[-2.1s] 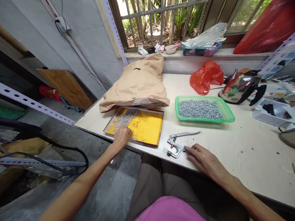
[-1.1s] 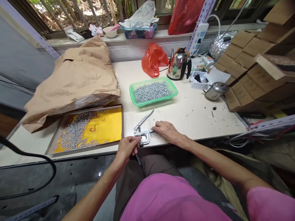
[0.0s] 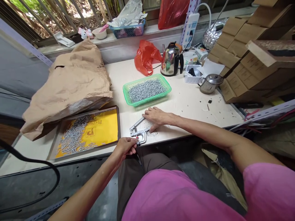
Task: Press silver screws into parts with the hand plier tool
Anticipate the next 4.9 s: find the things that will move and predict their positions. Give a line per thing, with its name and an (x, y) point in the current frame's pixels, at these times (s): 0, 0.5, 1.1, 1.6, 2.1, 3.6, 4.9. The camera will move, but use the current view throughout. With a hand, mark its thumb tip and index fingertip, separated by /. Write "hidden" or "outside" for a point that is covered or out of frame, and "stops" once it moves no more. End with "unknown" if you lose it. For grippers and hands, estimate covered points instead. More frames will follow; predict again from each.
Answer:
silver hand press pliers: (140, 132) (142, 131) (149, 126) (147, 126) (137, 136) (139, 136) (141, 132)
left hand: (142, 139)/(136, 145) (139, 137)/(138, 135) (149, 131)/(148, 124) (146, 130)/(145, 125) (162, 147)/(159, 134) (96, 137)/(96, 138) (141, 138)/(137, 144)
right hand: (149, 132)/(145, 118) (151, 133)/(151, 123) (153, 131)/(153, 124) (150, 132)/(151, 124) (144, 121)/(145, 121) (150, 136)/(150, 137) (153, 130)/(152, 131)

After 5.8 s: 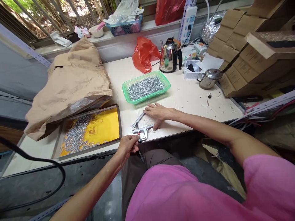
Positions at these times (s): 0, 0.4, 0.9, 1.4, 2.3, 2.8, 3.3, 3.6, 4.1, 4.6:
silver hand press pliers: (142, 129) (142, 129) (146, 125) (148, 124) (139, 131) (136, 134) (137, 132) (139, 139) (139, 136) (139, 131)
left hand: (142, 135)/(138, 141) (143, 134)/(138, 141) (146, 131)/(144, 122) (149, 127)/(147, 124) (152, 137)/(156, 131) (163, 149)/(160, 135) (143, 149)/(143, 141) (79, 142)/(82, 143) (83, 140)/(84, 142) (121, 139)/(123, 140)
right hand: (154, 129)/(144, 113) (153, 129)/(150, 117) (152, 128)/(151, 119) (151, 126)/(151, 122) (150, 124)/(151, 121) (138, 132)/(139, 131) (118, 126)/(119, 127) (135, 94)/(136, 90) (148, 138)/(146, 137) (150, 130)/(150, 131)

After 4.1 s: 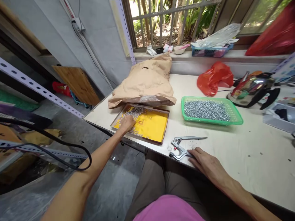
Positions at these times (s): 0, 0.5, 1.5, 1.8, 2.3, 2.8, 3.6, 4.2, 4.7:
silver hand press pliers: (181, 149) (182, 144) (185, 144) (186, 144) (185, 144) (193, 144) (196, 144) (182, 142) (186, 140)
small silver screw: hidden (172, 142) (181, 148) (182, 148) (183, 149) hidden hidden hidden hidden
left hand: (134, 122)/(133, 123) (174, 143)/(170, 143) (183, 149)/(177, 152) (186, 150)/(177, 153) (185, 149)/(177, 153) (194, 151)/(194, 143) (197, 145)/(194, 143) (201, 160)/(205, 154) (201, 184)/(205, 179)
right hand: (191, 157)/(188, 155) (196, 151)/(195, 152) (199, 151)/(195, 150) (199, 151)/(196, 151) (197, 151)/(198, 134) (198, 150)/(200, 142) (200, 143)/(201, 144) (203, 139)/(203, 139) (175, 151)/(177, 152)

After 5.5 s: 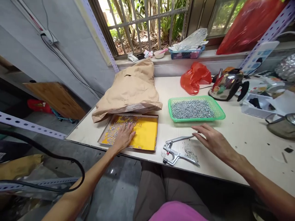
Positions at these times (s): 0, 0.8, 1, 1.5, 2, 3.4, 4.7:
silver hand press pliers: (174, 153) (174, 152) (172, 153) (173, 152) (173, 152) (181, 148) (179, 147)
small silver screw: hidden hidden (140, 127) (140, 131) (137, 133) (174, 154) (173, 154)
left hand: (134, 133)/(133, 126) (140, 127)/(141, 128) (142, 128)/(140, 129) (143, 134)/(139, 134) (138, 134)/(135, 135) (179, 156)/(171, 156) (177, 156)/(171, 157)
right hand: (195, 133)/(190, 127) (194, 161)/(186, 159) (174, 145)/(169, 144) (138, 130)/(141, 133) (140, 129)/(141, 133) (197, 154)/(195, 155) (189, 154)/(189, 140)

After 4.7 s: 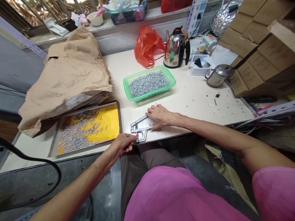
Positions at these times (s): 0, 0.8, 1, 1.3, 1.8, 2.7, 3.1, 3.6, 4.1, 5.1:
silver hand press pliers: (141, 128) (149, 123) (150, 125) (150, 124) (137, 133) (137, 137) (137, 134) (136, 131) (140, 133) (141, 131)
small silver screw: hidden hidden hidden hidden hidden hidden hidden hidden (125, 133) (136, 136)
left hand: (140, 137)/(135, 141) (149, 129)/(149, 121) (150, 128)/(148, 127) (149, 128)/(149, 124) (161, 142)/(159, 131) (161, 150)/(158, 135) (105, 132)/(107, 129) (102, 131)/(105, 133) (126, 135)/(127, 133) (139, 136)/(135, 140)
right hand: (152, 130)/(150, 118) (153, 129)/(153, 121) (151, 128)/(153, 125) (152, 129)/(153, 122) (145, 118)/(144, 117) (121, 133)/(119, 135) (132, 137)/(133, 137) (126, 142)/(128, 142) (142, 102)/(143, 103) (153, 131)/(153, 131)

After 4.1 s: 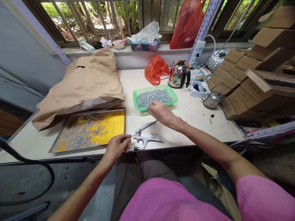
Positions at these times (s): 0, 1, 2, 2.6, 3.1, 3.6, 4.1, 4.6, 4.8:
silver hand press pliers: (144, 138) (144, 137) (145, 137) (145, 136) (152, 133) (151, 133) (140, 135) (141, 135) (138, 135)
small silver screw: (131, 136) (140, 141) (140, 143) (139, 143) hidden hidden hidden hidden hidden
left hand: (132, 138)/(132, 137) (143, 141)/(138, 145) (143, 144)/(135, 146) (143, 142)/(135, 147) (151, 139)/(152, 127) (151, 135)/(149, 132) (158, 143)/(158, 134) (163, 157)/(163, 147) (135, 151)/(138, 149)
right hand: (150, 110)/(151, 112) (156, 139)/(155, 139) (155, 140)/(155, 139) (154, 141)/(153, 129) (155, 141)/(153, 129) (154, 134)/(155, 133) (153, 126)/(154, 126) (136, 144)/(139, 145) (135, 147)/(135, 148)

